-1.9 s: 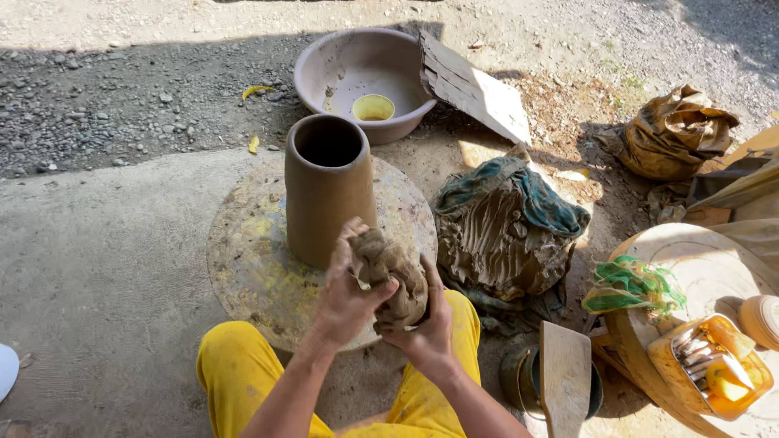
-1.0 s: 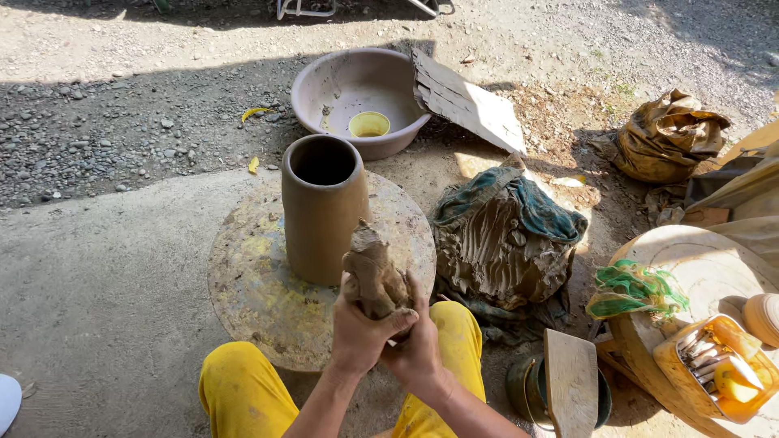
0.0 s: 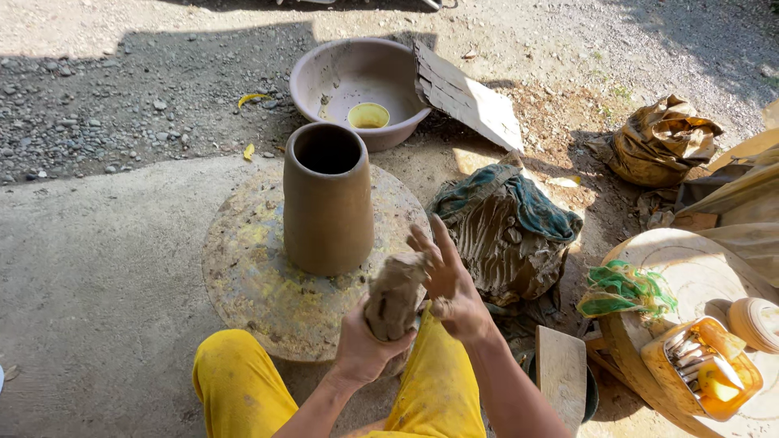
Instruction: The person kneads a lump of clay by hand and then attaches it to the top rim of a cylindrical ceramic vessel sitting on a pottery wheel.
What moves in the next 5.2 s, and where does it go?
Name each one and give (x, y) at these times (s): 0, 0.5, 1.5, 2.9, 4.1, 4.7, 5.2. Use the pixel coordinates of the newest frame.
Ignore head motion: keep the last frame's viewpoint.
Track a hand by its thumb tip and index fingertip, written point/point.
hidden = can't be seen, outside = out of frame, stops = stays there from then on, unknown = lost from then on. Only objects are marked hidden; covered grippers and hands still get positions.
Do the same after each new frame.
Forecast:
lump of brown clay: (396, 296) (399, 286) (475, 292) (397, 313) (398, 270) (394, 281) (409, 274)
left hand: (415, 338)/(398, 302) (422, 340)/(391, 291) (479, 373)/(476, 328) (422, 372)/(411, 271) (413, 334)/(393, 290) (424, 349)/(365, 221) (425, 366)/(398, 264)
right hand: (427, 307)/(430, 219) (384, 273)/(396, 236) (476, 305)/(473, 225) (381, 318)/(376, 279) (396, 239)/(416, 154) (373, 315)/(368, 268) (393, 282)/(396, 234)

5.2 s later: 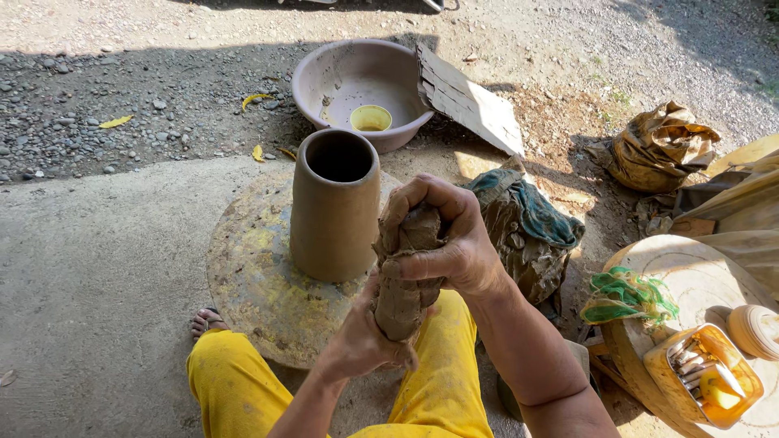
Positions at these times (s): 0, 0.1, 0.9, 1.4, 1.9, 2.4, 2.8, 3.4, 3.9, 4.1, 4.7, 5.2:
lump of brown clay: (408, 270) (406, 268) (481, 217) (446, 152) (437, 155) (432, 161) (435, 163) (431, 167) (426, 149) (425, 143) (425, 130) (431, 119)
left hand: (422, 363)/(396, 260) (432, 354)/(399, 255) (423, 324)/(397, 236) (347, 206)/(360, 129) (348, 203)/(342, 168) (330, 158)/(327, 138) (331, 153)/(302, 126) (336, 154)/(297, 89) (342, 224)/(366, 116) (342, 220)/(364, 108) (368, 208)/(364, 98) (392, 198)/(374, 87)
right hand: (392, 279)/(396, 230) (391, 269)/(398, 219) (528, 162)/(544, 134) (545, 100)/(560, 88) (533, 107)/(543, 100) (524, 118)/(536, 113) (522, 119)/(533, 114) (517, 114)/(529, 104) (508, 89)/(519, 78) (498, 84)/(507, 74) (487, 67)/(495, 57) (482, 61)/(490, 53)

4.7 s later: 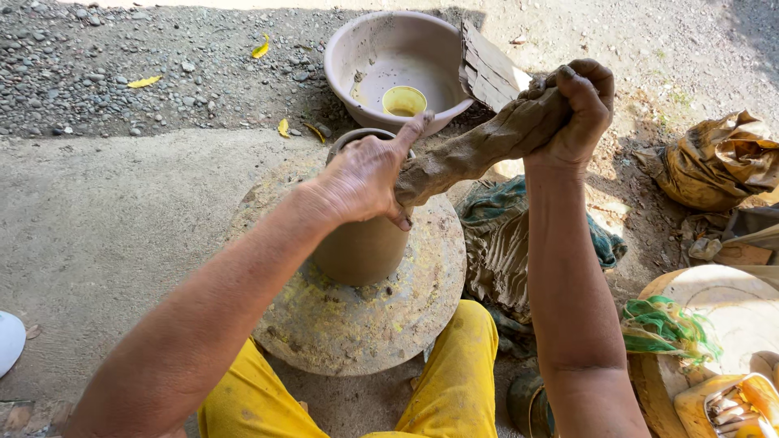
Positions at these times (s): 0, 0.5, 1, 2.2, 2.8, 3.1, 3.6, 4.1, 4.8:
lump of brown clay: (481, 146) (489, 133) (462, 152) (470, 166) (440, 162) (429, 165) (420, 170) (416, 165) (411, 166)
cylindrical clay vessel: (363, 231) (368, 228) (388, 232) (362, 242) (365, 240) (355, 247) stops
left hand: (406, 228)/(416, 103) (433, 217)/(428, 91) (411, 221)/(349, 160) (393, 242)/(430, 121) (386, 230)/(416, 128) (379, 246)/(411, 122) (371, 247)/(407, 123) (379, 229)/(401, 117) (390, 230)/(400, 99)
right hand: (566, 79)/(578, 68) (560, 71)/(571, 62) (564, 72)/(580, 64) (537, 98)/(556, 89) (498, 86)/(513, 82) (492, 89)/(502, 92) (476, 116)/(490, 104) (449, 169)/(483, 102) (417, 175)/(463, 125)

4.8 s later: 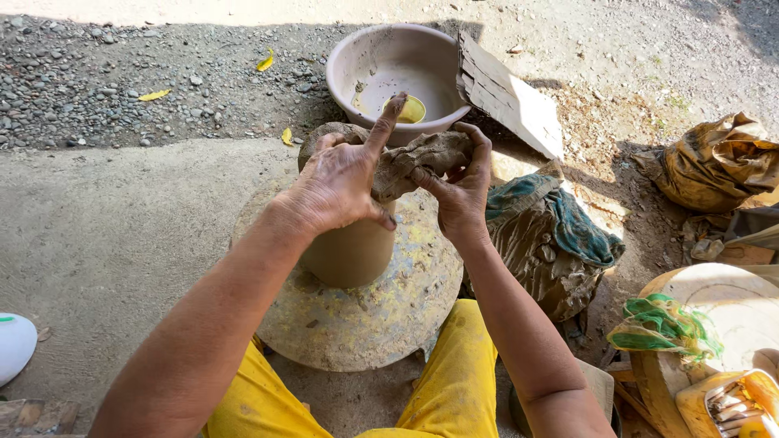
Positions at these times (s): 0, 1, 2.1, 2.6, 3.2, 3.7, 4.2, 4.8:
lump of brown clay: (408, 164) (403, 160) (367, 170) (363, 172) (342, 162) (376, 164) (372, 168) (376, 160)
cylindrical clay vessel: (351, 241) (364, 240) (350, 226) (350, 228) (350, 220) (361, 233) (362, 230) (358, 227)
left hand: (388, 227)/(396, 100) (375, 185)/(399, 106) (324, 140)/(307, 105) (329, 137)/(323, 104) (295, 130)/(292, 84) (355, 229)/(405, 108) (355, 233)/(413, 118) (357, 236)/(406, 111)
right hand: (413, 172)/(458, 125) (408, 174)/(451, 134) (398, 209)/(405, 141) (405, 175)/(406, 165) (610, 214)/(619, 195) (420, 235)/(436, 213) (401, 253)/(420, 231) (430, 197)/(424, 176)

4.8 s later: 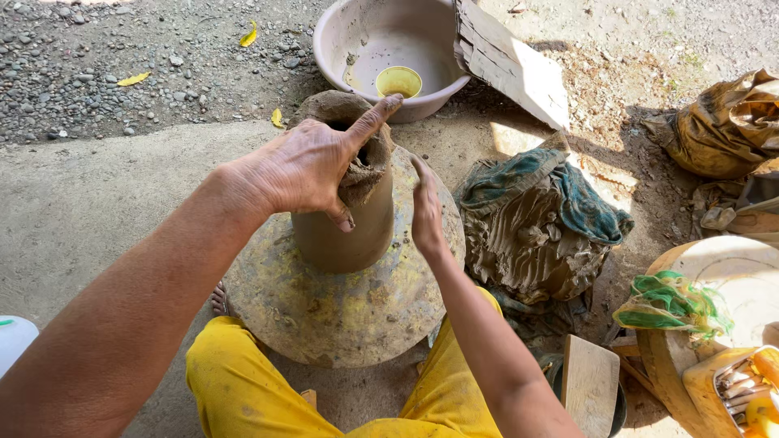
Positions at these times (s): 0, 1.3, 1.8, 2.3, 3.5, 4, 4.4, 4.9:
lump of brown clay: (359, 152) (360, 133) (360, 128) (353, 123) (351, 149) (357, 146) (368, 143) (365, 135)
left hand: (345, 234)/(389, 96) (379, 202)/(388, 88) (392, 212)/(393, 85) (404, 201)/(405, 99) (318, 89)/(336, 81) (322, 99)/(327, 76) (369, 165)/(360, 78) (391, 142)/(342, 78)
right hand: (424, 185)/(417, 162) (408, 179)/(381, 170) (389, 174)/(403, 144) (409, 159)/(382, 160) (456, 154)/(437, 135) (409, 190)/(396, 172) (408, 148)/(404, 132) (397, 182)/(397, 167)

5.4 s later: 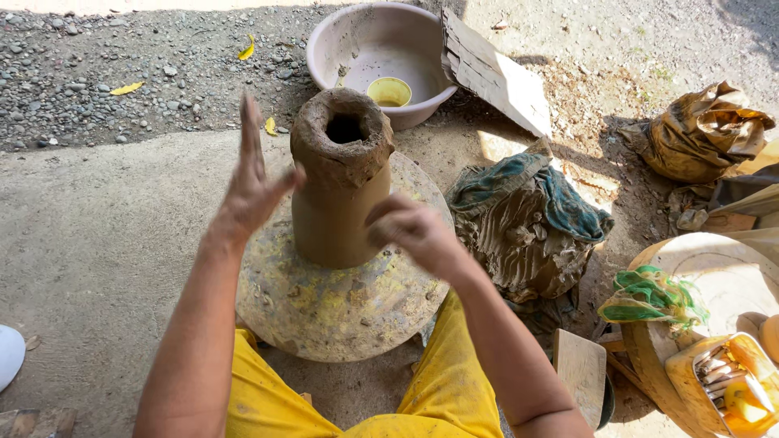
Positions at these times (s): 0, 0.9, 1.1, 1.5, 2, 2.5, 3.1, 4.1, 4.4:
lump of brown clay: (343, 144) (338, 150) (342, 152) (335, 155) (340, 158) (346, 158) (347, 163) (355, 160) (360, 155)
cylindrical clay vessel: (340, 213) (340, 214) (344, 216) (341, 221) (344, 219) (349, 222) (347, 221) (355, 218) (357, 216)
left hand: (303, 179)/(245, 91) (383, 225)/(292, 193) (367, 242)/(286, 194) (348, 242)/(283, 176) (378, 236)/(294, 202) (345, 248)/(290, 167) (382, 235)/(293, 197) (387, 236)/(301, 189) (383, 237)/(292, 190)
right hand: (377, 232)/(371, 237) (384, 191)/(392, 171) (392, 184)/(396, 166) (389, 182)/(390, 165) (392, 196)/(392, 169) (398, 182)/(402, 148) (395, 204)/(405, 177) (411, 195)/(411, 172) (415, 192)/(417, 160)

